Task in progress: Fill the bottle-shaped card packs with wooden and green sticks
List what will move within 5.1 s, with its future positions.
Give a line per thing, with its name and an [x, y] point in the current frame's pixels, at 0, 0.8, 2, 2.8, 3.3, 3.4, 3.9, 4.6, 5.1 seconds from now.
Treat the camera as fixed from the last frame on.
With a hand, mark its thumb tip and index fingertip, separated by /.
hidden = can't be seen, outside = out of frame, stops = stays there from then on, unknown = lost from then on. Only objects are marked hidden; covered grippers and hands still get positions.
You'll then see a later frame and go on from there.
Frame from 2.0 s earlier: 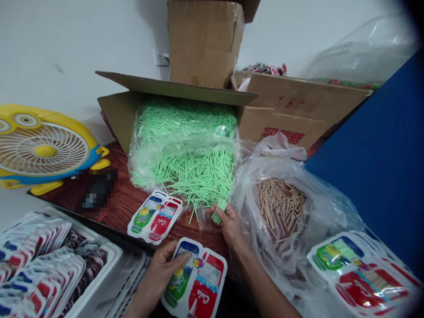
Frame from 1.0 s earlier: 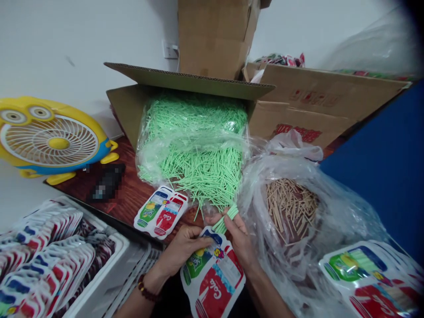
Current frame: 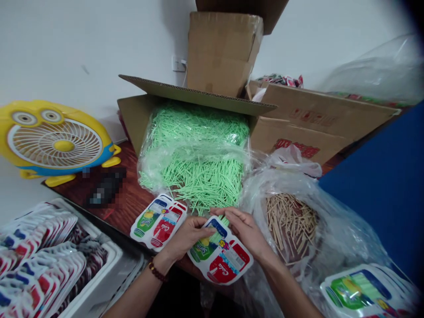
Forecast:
bottle-shaped card pack: [220, 252] [214, 229] [215, 237] [219, 244] [228, 258] [230, 264] [247, 281] [247, 277] [239, 273]
bunch of green sticks: [219, 225] [208, 217] [207, 224] [209, 233] hidden hidden hidden hidden hidden
left hand: [217, 230]/[218, 231] [208, 207]/[210, 213] [213, 230]/[215, 222] [215, 240]/[217, 232] [234, 250]/[227, 238] [238, 253]/[229, 242] [253, 267]/[248, 266] [252, 264]/[248, 269] [245, 260]/[239, 264]
right hand: [226, 213]/[218, 211] [218, 202]/[223, 209] [219, 208]/[220, 214] [223, 226]/[225, 231] [235, 238]/[235, 241] [237, 241]/[236, 244] [254, 254]/[258, 265] [270, 238]/[269, 249] [271, 224]/[274, 224]

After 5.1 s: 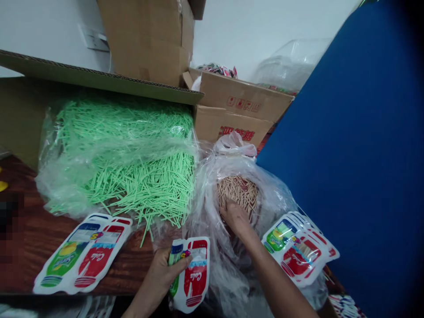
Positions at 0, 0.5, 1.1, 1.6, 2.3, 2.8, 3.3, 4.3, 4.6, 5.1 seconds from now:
bottle-shaped card pack: [189, 273] [185, 275] [190, 273] [189, 273] [188, 273] [190, 278] [196, 282] [200, 287] [202, 287] [199, 270]
bunch of wooden sticks: hidden hidden hidden hidden [234, 216] [231, 218] [247, 215] [231, 228] [225, 234] [213, 241]
left hand: [193, 257]/[190, 262] [190, 258]/[188, 261] [193, 256]/[190, 259] [191, 256]/[188, 259] [192, 258]/[188, 258] [195, 260]/[190, 261] [200, 259]/[197, 258] [203, 267]/[200, 269] [205, 266]/[203, 261] [203, 256]/[202, 251]
right hand: [223, 209]/[226, 208] [227, 207]/[224, 209] [235, 212]/[234, 216] unknown

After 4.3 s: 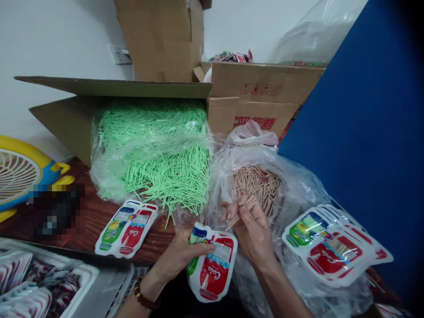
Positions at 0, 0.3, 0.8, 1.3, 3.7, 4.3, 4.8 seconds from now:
bottle-shaped card pack: [211, 261] [213, 261] [211, 248] [208, 239] [303, 233] hidden hidden
bunch of wooden sticks: [241, 212] [235, 219] [225, 224] [219, 232] hidden hidden hidden
left hand: [216, 247]/[214, 249] [217, 246]/[216, 243] [216, 238]/[215, 234] [213, 231]/[213, 230] [115, 225]/[116, 223] [115, 220]/[115, 215] [115, 217]/[115, 215]
right hand: [242, 206]/[241, 206] [234, 213]/[234, 211] [223, 220]/[218, 214] [224, 226]/[219, 210] [253, 221]/[250, 212] [152, 189]/[153, 189] [161, 178]/[159, 178]

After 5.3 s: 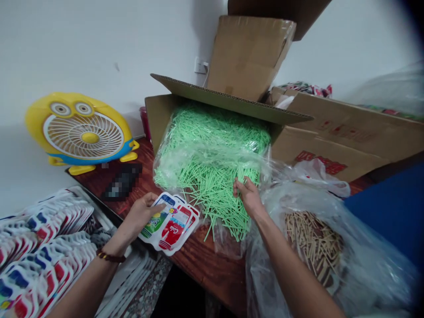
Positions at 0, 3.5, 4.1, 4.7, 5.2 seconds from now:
bottle-shaped card pack: [166, 222] hidden [228, 317] [228, 307] [227, 284]
bunch of green sticks: [240, 181] [236, 234] [245, 259] [225, 273] [223, 268]
right hand: [237, 180]/[238, 179] [233, 235]/[230, 232] [243, 257]/[238, 253] [236, 267]/[225, 244] [240, 265]/[230, 261]

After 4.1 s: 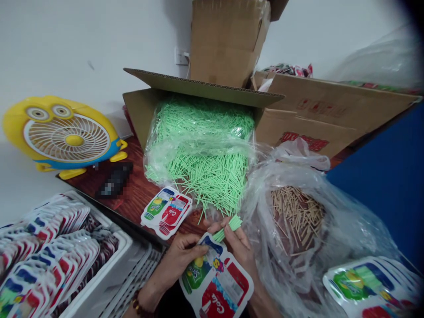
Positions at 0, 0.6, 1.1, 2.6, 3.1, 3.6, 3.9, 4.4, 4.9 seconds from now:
bottle-shaped card pack: [216, 279] [215, 270] [213, 253] [221, 247] [228, 252] [226, 258] [220, 259] [216, 260] [211, 250]
bunch of green sticks: [227, 230] [210, 244] [210, 241] [212, 234] [217, 239] [214, 244] [208, 246] [205, 246] [202, 237]
left hand: [209, 248]/[211, 249] [209, 238]/[211, 240] [209, 232]/[211, 237] [217, 244]/[219, 237] [220, 246]/[224, 242] [218, 250]/[221, 251] [213, 250]/[216, 254] [211, 253]/[216, 253] [207, 248]/[210, 239]
right hand: [225, 228]/[221, 226] [220, 237]/[210, 220] [223, 236]/[216, 234] [226, 229]/[227, 234] [228, 221]/[225, 226] [219, 227]/[218, 235] [213, 229]/[211, 236] [210, 232]/[206, 235] [229, 191]/[228, 191]

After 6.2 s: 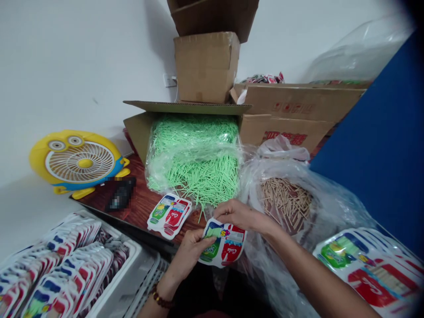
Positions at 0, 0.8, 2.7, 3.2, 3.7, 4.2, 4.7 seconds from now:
bottle-shaped card pack: [222, 243] [215, 242] [237, 241] [231, 236] [227, 238] [230, 244] [233, 248]
bunch of green sticks: [213, 232] [205, 231] hidden hidden hidden hidden hidden
left hand: [217, 238]/[221, 240] [209, 236]/[212, 233] [242, 234]/[236, 240] [235, 228]/[230, 236] [232, 230]/[228, 237] [236, 234]/[231, 241] [238, 237]/[235, 241]
right hand: [216, 221]/[217, 228] [216, 199]/[217, 201] [290, 198]/[294, 201] [281, 188]/[283, 187] unknown

